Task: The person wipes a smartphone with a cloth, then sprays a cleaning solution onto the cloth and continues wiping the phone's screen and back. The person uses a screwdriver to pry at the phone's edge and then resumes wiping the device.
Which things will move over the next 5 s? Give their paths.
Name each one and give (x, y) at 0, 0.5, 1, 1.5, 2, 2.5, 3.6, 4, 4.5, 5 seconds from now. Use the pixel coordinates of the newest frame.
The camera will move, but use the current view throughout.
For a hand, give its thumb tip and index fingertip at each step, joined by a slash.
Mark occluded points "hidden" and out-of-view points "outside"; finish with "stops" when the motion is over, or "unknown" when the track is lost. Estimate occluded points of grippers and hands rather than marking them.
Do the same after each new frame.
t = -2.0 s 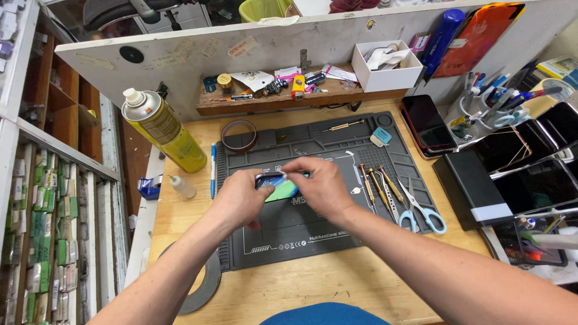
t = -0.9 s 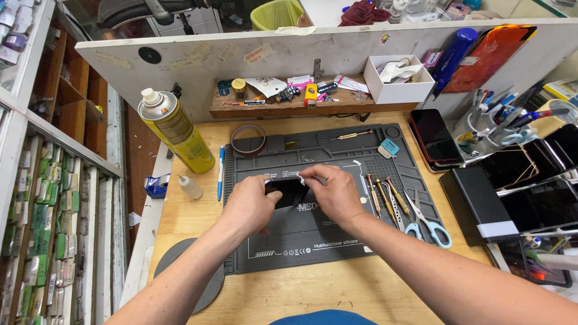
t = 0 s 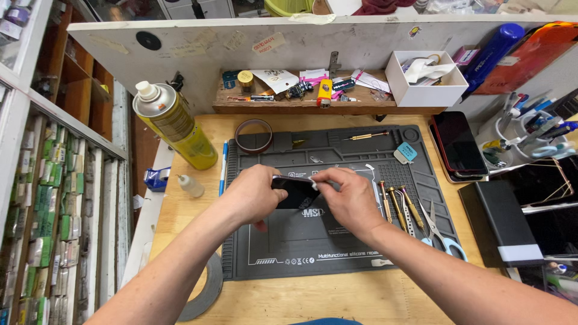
lavender smartphone: (294, 192) (292, 178) (294, 184) (309, 190) (299, 194) (298, 194) (307, 199) stops
small white wiping cloth: (313, 183) (301, 167) (292, 166) (318, 183) (330, 189) (330, 173) (315, 170) (330, 171) (305, 176) (318, 178)
left hand: (286, 193)/(286, 190) (291, 173)/(286, 171) (290, 180)/(286, 182) (299, 188)/(296, 184) (290, 195)/(288, 193) (291, 192)/(295, 189) (315, 186)/(313, 188) (317, 186)/(312, 188) (310, 183)/(300, 188) (310, 190)/(304, 192)
right hand: (318, 182)/(313, 175) (308, 168)/(305, 163) (305, 173)/(302, 169) (323, 181)/(319, 171) (330, 188)/(326, 184) (332, 172)/(325, 168) (323, 177)/(318, 170) (330, 177)/(324, 168) (322, 177)/(314, 170) (322, 179)/(313, 172)

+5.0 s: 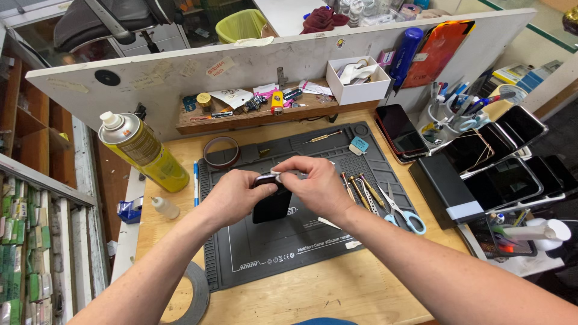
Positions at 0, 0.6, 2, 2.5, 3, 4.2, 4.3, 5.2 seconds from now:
lavender smartphone: (272, 199) (268, 206) (267, 190) (258, 199) (258, 196) (260, 195) (264, 193) (271, 193)
small white wiping cloth: (275, 175) (259, 181) (262, 164) (253, 190) (248, 184) (260, 181) (282, 177) (297, 174)
left hand: (273, 189)/(269, 194) (265, 190)/(262, 195) (269, 194)/(270, 194) (260, 204)/(262, 200) (259, 200)/(261, 200) (257, 198)/(255, 190) (257, 198)/(253, 192) (265, 198)/(260, 196)
right hand: (279, 175)/(271, 171) (273, 177)/(264, 172) (277, 169)/(270, 163) (270, 191)/(262, 186) (266, 188)/(258, 181) (271, 183)/(265, 177) (283, 179)/(277, 172) (300, 173)/(294, 170)

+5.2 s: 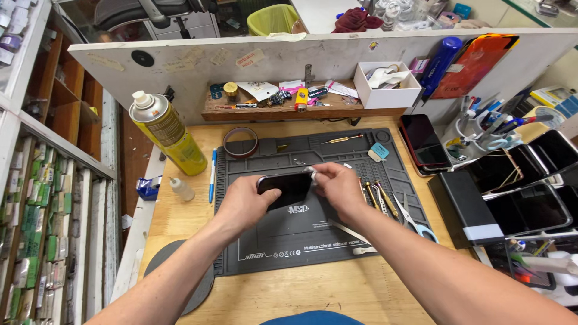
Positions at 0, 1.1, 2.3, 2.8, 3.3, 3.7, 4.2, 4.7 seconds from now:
lavender smartphone: (284, 190) (275, 200) (265, 200) (259, 205) (235, 170) (232, 184) (259, 192) (291, 195)
small white wiping cloth: (312, 173) (271, 170) (260, 183) (261, 190) (275, 158) (233, 180) (230, 196) (291, 159)
left hand: (278, 193)/(274, 191) (282, 188)/(278, 187) (263, 206)/(264, 196) (256, 210)/(257, 198) (208, 168)/(229, 164) (217, 155)/(245, 153) (254, 132)/(282, 129) (273, 146)/(310, 157)
right hand: (315, 173)/(310, 169) (286, 171)/(281, 165) (275, 191)/(269, 186) (276, 192)/(270, 184) (279, 157)/(278, 153) (243, 180)/(242, 177) (243, 194)/(238, 188) (286, 162)/(282, 155)

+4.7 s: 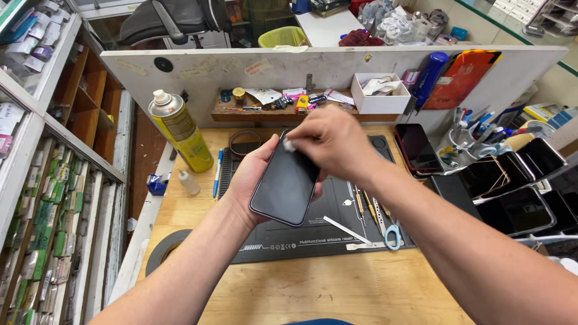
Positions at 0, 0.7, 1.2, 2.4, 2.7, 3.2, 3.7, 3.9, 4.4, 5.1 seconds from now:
lavender smartphone: (287, 179) (284, 188) (259, 169) (256, 163) (258, 184) (248, 177) (255, 168) (261, 179) (258, 171) (230, 183)
small white wiping cloth: (288, 144) (285, 161) (231, 192) (223, 187) (252, 144) (242, 152) (217, 196) (298, 134) (266, 153) (256, 133)
left hand: (275, 135)/(306, 144) (275, 154)/(301, 166) (259, 154)/(277, 156) (249, 148)/(268, 155) (268, 149)/(275, 162) (262, 140)/(271, 153) (263, 139)/(275, 151) (260, 157)/(266, 155) (213, 124)/(279, 141) (172, 142)/(250, 149)
right hand: (284, 146)/(281, 140) (283, 164)/(281, 158) (244, 191)/(240, 184) (236, 189)/(234, 185) (254, 140)/(247, 133) (249, 152)/(243, 143) (239, 183)/(229, 173) (298, 131)/(297, 127) (268, 161)/(269, 155) (263, 134)/(264, 134)

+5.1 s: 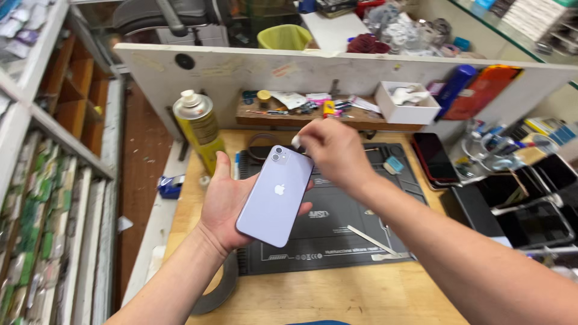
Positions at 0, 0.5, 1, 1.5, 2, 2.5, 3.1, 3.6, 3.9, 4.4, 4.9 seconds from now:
lavender smartphone: (275, 195) (216, 191) (208, 188) (213, 189) (242, 190) (298, 189) (313, 182) (300, 175) (307, 175) (318, 193) (326, 160)
small white wiping cloth: (297, 142) (194, 89) (181, 96) (185, 97) (228, 170) (291, 189) (284, 201) (293, 208) (291, 217) (319, 139) (337, 136)
left hand: (212, 150)/(297, 160) (148, 152)/(232, 152) (147, 144)/(226, 149) (155, 144)/(231, 149) (198, 135)/(265, 146) (253, 129)/(327, 148) (262, 128)/(334, 153) (248, 126)/(316, 142) (253, 122)/(328, 140) (317, 147)/(351, 160) (327, 177)/(315, 137)
right hand: (305, 143)/(304, 143) (195, 93)/(190, 82) (184, 97)/(180, 91) (187, 97)/(184, 91) (237, 180)/(235, 175) (294, 191)/(288, 184) (296, 201)/(293, 196) (302, 206)/(296, 197) (304, 203)/(298, 198) (325, 145)/(324, 138) (339, 137)/(335, 137)

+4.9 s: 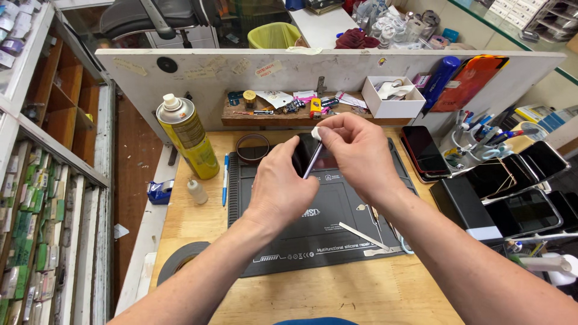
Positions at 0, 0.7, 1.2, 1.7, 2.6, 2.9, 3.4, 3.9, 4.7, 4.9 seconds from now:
lavender smartphone: (308, 157) (295, 167) (290, 170) (288, 168) (278, 176) (281, 181) (283, 181) (280, 177) (279, 169) (281, 168)
small white wiping cloth: (317, 133) (314, 136) (313, 144) (310, 153) (308, 164) (307, 168) hidden hidden (312, 169) (299, 167)
left hand: (310, 174)/(296, 135) (279, 151)/(295, 149) (271, 153)/(289, 153) (258, 142)/(295, 147) (252, 153)/(279, 158) (256, 155)/(279, 159) (258, 155)/(282, 158) (257, 155)/(282, 157) (247, 148)/(286, 149) (267, 141)/(300, 143)
right hand: (319, 133)/(315, 133) (321, 134)/(320, 137) (318, 142)/(315, 144) (315, 151)/(312, 152) (311, 187)/(287, 181) (310, 169)/(304, 155) (307, 191)/(294, 183) (301, 206)/(288, 194) (316, 171)/(314, 155) (305, 167)/(300, 159)

